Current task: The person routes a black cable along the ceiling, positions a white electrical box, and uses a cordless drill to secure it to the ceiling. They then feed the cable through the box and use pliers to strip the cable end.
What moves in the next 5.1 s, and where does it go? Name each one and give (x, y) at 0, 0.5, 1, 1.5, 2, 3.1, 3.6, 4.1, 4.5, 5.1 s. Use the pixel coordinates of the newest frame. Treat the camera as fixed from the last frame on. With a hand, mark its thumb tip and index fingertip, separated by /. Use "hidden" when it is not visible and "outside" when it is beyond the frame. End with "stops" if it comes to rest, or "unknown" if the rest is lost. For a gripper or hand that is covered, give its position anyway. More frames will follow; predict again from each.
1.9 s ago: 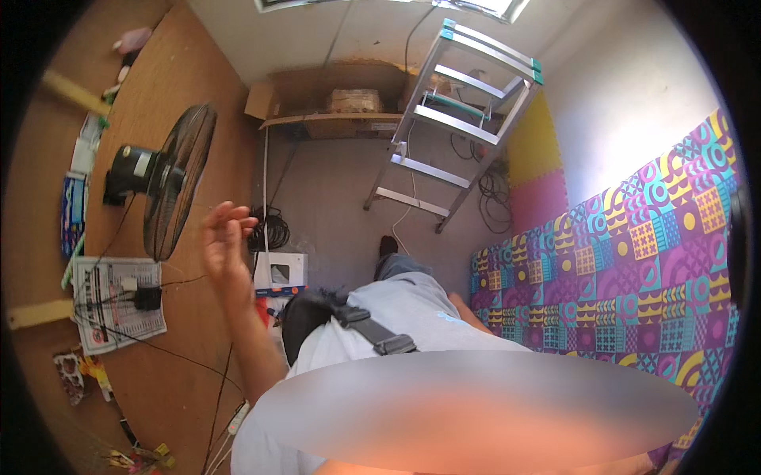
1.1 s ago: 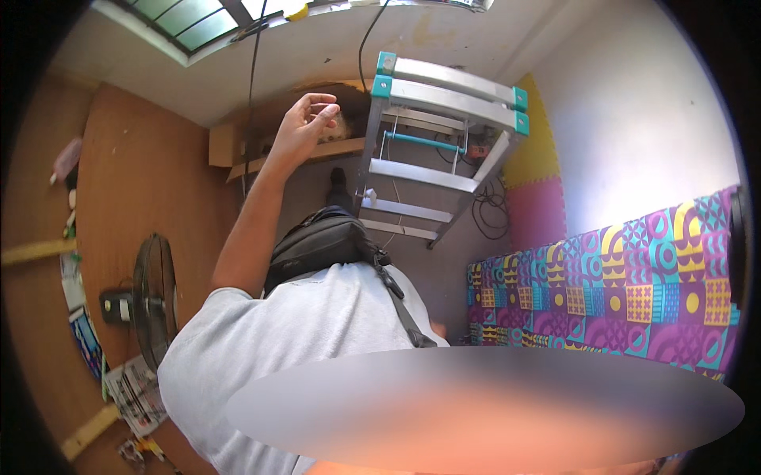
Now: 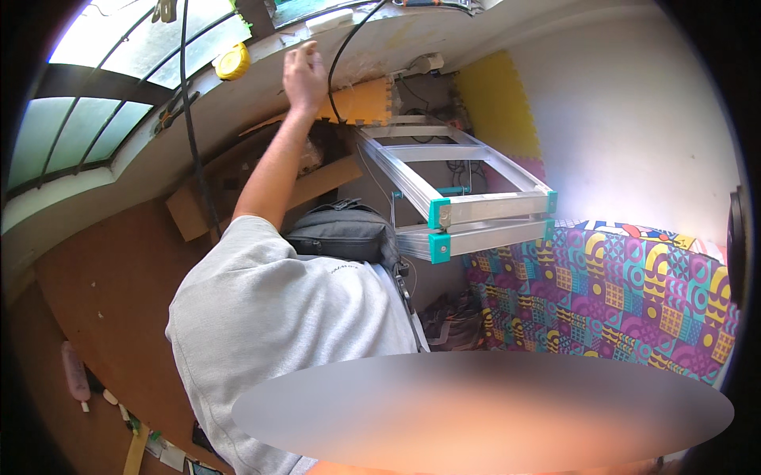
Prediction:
small white wall plugs: hidden hidden hidden hidden hidden (373, 10) (482, 31) (543, 311) (507, 321) (443, 335)
left hand: (322, 53)/(317, 43) (317, 52)/(309, 35) (329, 36)/(313, 11) (331, 39)/(314, 19) (328, 39)/(310, 18) (327, 38)/(309, 17) (327, 32)/(312, 14) (297, 45)/(281, 32) (279, 44)/(266, 33) (272, 36)/(271, 34)
right hand: (395, 305)/(397, 305) (472, 298)/(474, 298) (469, 56)/(466, 48) (368, 17)/(374, 6) (364, 13)/(365, 7) (382, 8)/(376, 4) (481, 30)/(486, 26) (544, 315)/(545, 305) (421, 344)/(426, 337) (441, 334)/(441, 329)

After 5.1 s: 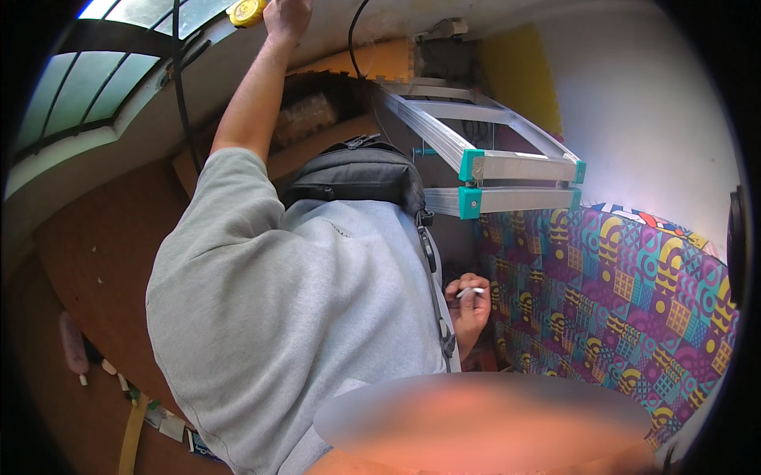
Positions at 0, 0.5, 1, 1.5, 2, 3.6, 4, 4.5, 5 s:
small white wall plugs: (471, 292) (474, 288) (471, 282) (469, 280) (487, 260) (384, 314) (353, 290) hidden hidden
small dark screws: hidden hidden hidden hidden (367, 147) (394, 409) hidden hidden hidden
left hand: outside outside outside (331, 29)/(336, 26) (377, 133)/(383, 143) (387, 405)/(396, 402) (389, 336)/(399, 329) (344, 311)/(352, 308) (356, 317)/(362, 312)
right hand: (468, 291)/(468, 286) (475, 292)/(468, 293) (475, 286)/(466, 291) (472, 282)/(465, 287) (495, 246)/(487, 245) (388, 317)/(383, 313) (356, 290)/(351, 289) (332, 280)/(320, 283) (336, 292)/(325, 287)

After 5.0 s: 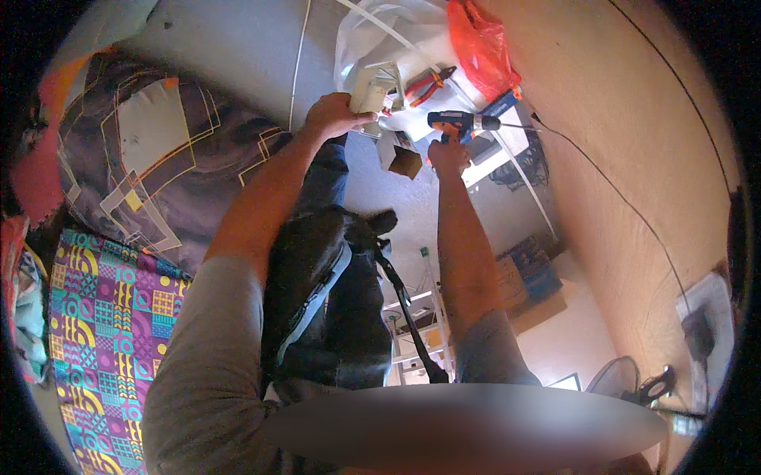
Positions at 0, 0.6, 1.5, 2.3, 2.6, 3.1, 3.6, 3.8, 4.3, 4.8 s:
white electrical box with red breaker switch: (373, 89) (320, 214) (484, 392) (493, 464) outside outside outside outside outside outside
blue and orange cordless drill: (458, 126) (390, 307) (441, 468) (448, 439) (446, 434) (449, 429) hidden hidden hidden hidden
left hand: (375, 121)/(353, 114) (305, 221)/(295, 192) (479, 392)/(483, 375) (490, 466)/(496, 457) outside/(488, 468) outside outside outside outside outside
right hand: (435, 144)/(452, 134) (365, 314)/(361, 310) (433, 456)/(431, 457) (437, 442)/(438, 443) (435, 438)/(436, 439) (435, 433)/(440, 430) (444, 422)/(447, 416) (445, 420)/(448, 414) (442, 420)/(447, 414) outside

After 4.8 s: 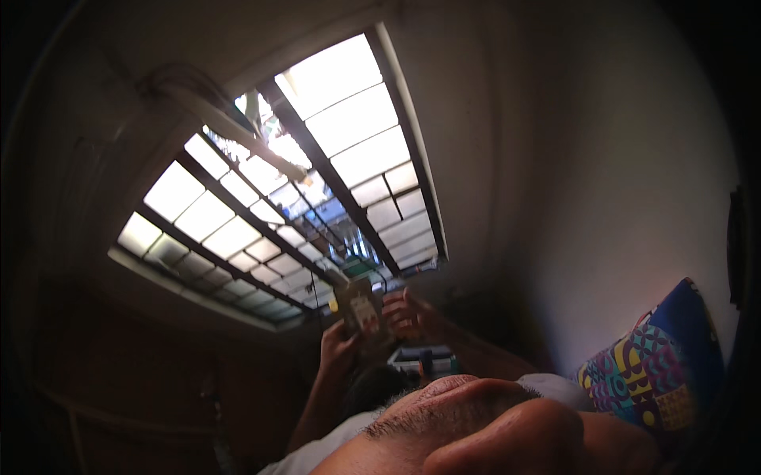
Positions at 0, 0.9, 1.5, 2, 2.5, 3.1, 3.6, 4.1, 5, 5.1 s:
white electrical box with red breaker switch: (364, 315) (406, 269) (388, 274) (354, 298) (329, 327) (309, 341) (320, 328) (341, 303) (343, 280) (344, 279)
left hand: (366, 330)/(365, 322) (416, 286)/(410, 277) (368, 287)/(391, 273) (338, 316)/(348, 292) (321, 347)/(331, 328) (304, 358)/(308, 341) (315, 346)/(323, 331) (330, 323)/(341, 306) (334, 296)/(355, 278) (331, 297)/(353, 278)
right hand: (406, 295)/(391, 301) (422, 287)/(411, 282) (441, 286)/(433, 281) (461, 249)/(456, 246) outside outside outside outside (368, 305)/(372, 297) (370, 308)/(372, 301)

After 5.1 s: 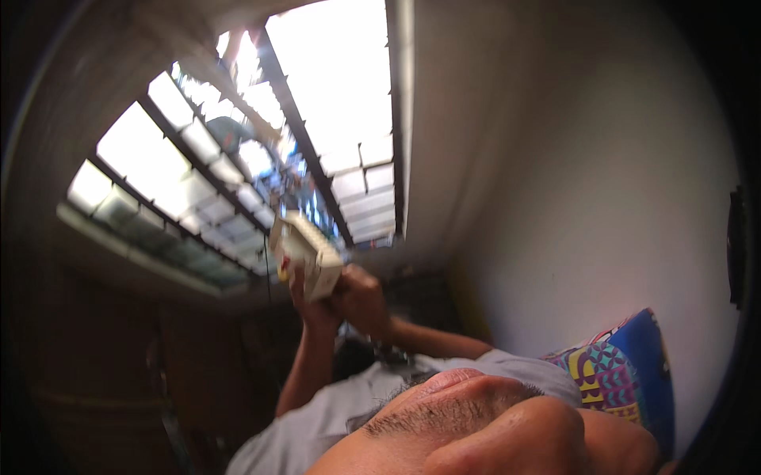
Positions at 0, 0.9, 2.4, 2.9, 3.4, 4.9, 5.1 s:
white electrical box with red breaker switch: (306, 254) (302, 258) (257, 356) (261, 335) (265, 318) (258, 293) (272, 288)
left hand: (290, 273)/(315, 253) (285, 271)/(315, 259) (256, 363)/(263, 359) (263, 346)/(270, 341) (268, 329)/(271, 319) (244, 302)/(264, 293) (262, 297)/(278, 287)

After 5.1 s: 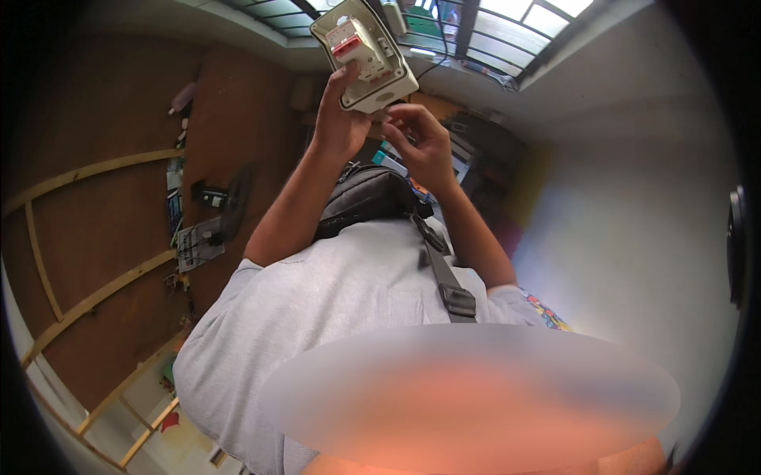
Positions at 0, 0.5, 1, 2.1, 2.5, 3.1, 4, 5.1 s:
white electrical box with red breaker switch: (364, 56) (406, 69) (474, 112) hidden hidden hidden hidden hidden
left hand: (345, 63)/(372, 58) (400, 98)/(413, 66) (463, 143)/(476, 108) unknown
right hand: (389, 134)/(393, 128) (481, 121)/(485, 123) (542, 125)/(522, 120) unknown

